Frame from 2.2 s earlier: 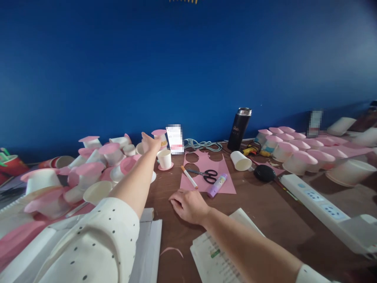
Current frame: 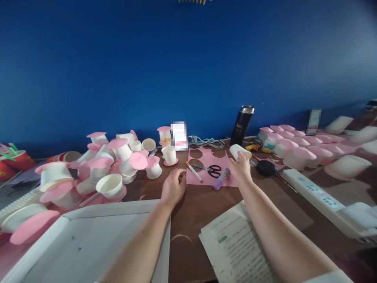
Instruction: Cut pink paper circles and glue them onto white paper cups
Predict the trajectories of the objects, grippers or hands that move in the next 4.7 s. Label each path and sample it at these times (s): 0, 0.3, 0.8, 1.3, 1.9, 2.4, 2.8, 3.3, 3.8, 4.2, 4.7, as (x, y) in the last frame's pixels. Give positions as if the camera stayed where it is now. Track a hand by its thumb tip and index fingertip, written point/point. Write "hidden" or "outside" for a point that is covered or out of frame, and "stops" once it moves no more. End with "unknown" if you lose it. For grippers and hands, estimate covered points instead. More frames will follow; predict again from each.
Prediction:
white paper cup: hidden (187, 157) (175, 164) (183, 157) (177, 158) (177, 160) (178, 160) (187, 166) (183, 169) stops
white marker with orange end: (194, 172) (194, 172) (194, 172) (194, 172) (194, 172) (193, 173) (200, 160) (206, 165) (202, 168) (192, 187) (206, 164)
orange marker cap: (187, 164) (187, 164) (187, 164) (187, 164) (187, 164) (192, 156) (196, 151) (222, 159) (209, 155) (180, 174) hidden
left hand: (184, 176)/(187, 172) (184, 167)/(183, 162) (178, 165)/(180, 161) (175, 163)/(180, 166) (173, 165)/(170, 166) (174, 166)/(172, 167) (176, 167)/(174, 167) (185, 173)/(184, 176) (187, 171)/(186, 185) (177, 163)/(181, 171) (195, 174)/(196, 185)

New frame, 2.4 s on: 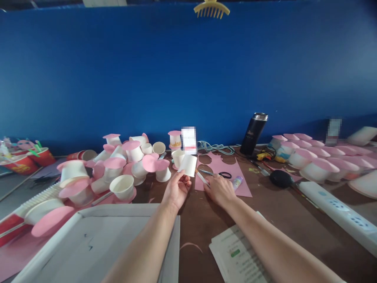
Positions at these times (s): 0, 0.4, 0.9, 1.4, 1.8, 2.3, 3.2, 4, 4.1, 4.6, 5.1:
white paper cup: (188, 165) (189, 165) (198, 172) (194, 174) (194, 174) (194, 174) (194, 174) (207, 171) (205, 174) (193, 172) (197, 171)
white marker with orange end: (203, 178) (210, 166) (218, 172) (213, 175) (203, 193) (218, 170) (218, 176) (226, 168) (224, 169) (222, 178) (219, 181)
orange marker cap: (202, 162) (205, 156) (235, 166) (220, 161) (191, 179) hidden hidden hidden hidden hidden (180, 184)
left hand: (185, 171)/(182, 172) (186, 171)/(184, 172) (195, 178)/(194, 182) (197, 176)/(197, 191) (189, 168)/(192, 176) (207, 180)/(207, 191) (183, 175)/(181, 172) (189, 168)/(196, 178) (191, 169)/(197, 178) (192, 174)/(190, 174) (197, 177)/(196, 176)
right hand: (205, 182)/(206, 183) (212, 176)/(212, 175) (214, 169)/(214, 168) (209, 172)/(207, 177) (202, 189)/(194, 187) (212, 174)/(207, 175) (208, 175)/(210, 167) (218, 169)/(221, 160) (216, 170)/(218, 161) (214, 176)/(212, 167) (211, 181)/(206, 171)

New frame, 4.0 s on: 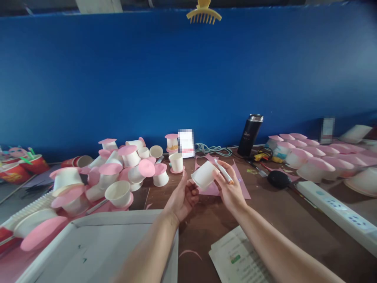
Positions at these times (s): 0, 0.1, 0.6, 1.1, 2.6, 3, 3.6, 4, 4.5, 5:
white paper cup: (204, 175) (202, 178) (190, 176) (194, 175) (204, 184) (206, 180) (194, 174) stops
white marker with orange end: (223, 171) (221, 172) (220, 182) (217, 185) (223, 175) (223, 178) (223, 184) (223, 181) stops
left hand: (186, 172)/(194, 182) (188, 173)/(194, 182) (190, 178)/(188, 177) (194, 181)/(193, 180) (198, 181)/(199, 182) (205, 185)/(207, 185) (193, 180)/(192, 181) (195, 181)/(194, 182) stops
right hand: (215, 172)/(218, 163) (213, 174)/(216, 164) (212, 180)/(209, 170) (208, 185)/(203, 174) (215, 171)/(216, 164) unknown

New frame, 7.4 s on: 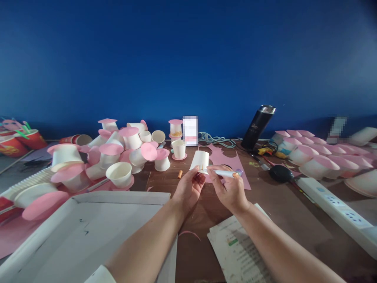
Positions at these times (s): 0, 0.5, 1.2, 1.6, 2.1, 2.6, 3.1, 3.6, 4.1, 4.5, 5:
white paper cup: (200, 161) (200, 161) (209, 166) (206, 161) (202, 161) (203, 162) (204, 162) (203, 161) stops
white marker with orange end: (223, 173) (223, 173) (228, 164) (234, 161) (228, 173) (226, 174) stops
left hand: (198, 168)/(197, 168) (198, 168)/(197, 168) (201, 168)/(202, 170) (205, 172)/(204, 171) (202, 170)/(200, 173) (205, 171)/(202, 174) (205, 172)/(202, 175) (203, 171)/(200, 173) (200, 171)/(198, 171) (197, 169)/(196, 169) (197, 169)/(196, 168)
right hand: (211, 172)/(206, 169) (210, 172)/(206, 172) (218, 160)/(218, 157) (224, 159)/(229, 151) (213, 171)/(211, 166) stops

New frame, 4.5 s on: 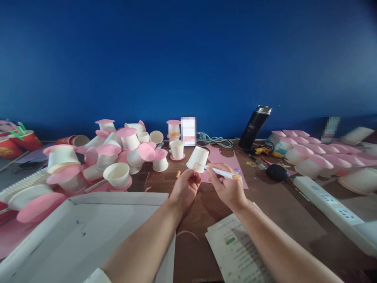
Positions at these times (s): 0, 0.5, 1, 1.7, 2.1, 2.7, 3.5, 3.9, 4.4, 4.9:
left hand: (195, 169)/(194, 169) (195, 169)/(194, 168) (195, 169)/(193, 170) (193, 168)/(192, 168) (193, 168)/(192, 168) (193, 168)/(192, 167) (192, 166)/(190, 166) (195, 168)/(194, 166) (200, 169)/(199, 168) (202, 169)/(202, 169)

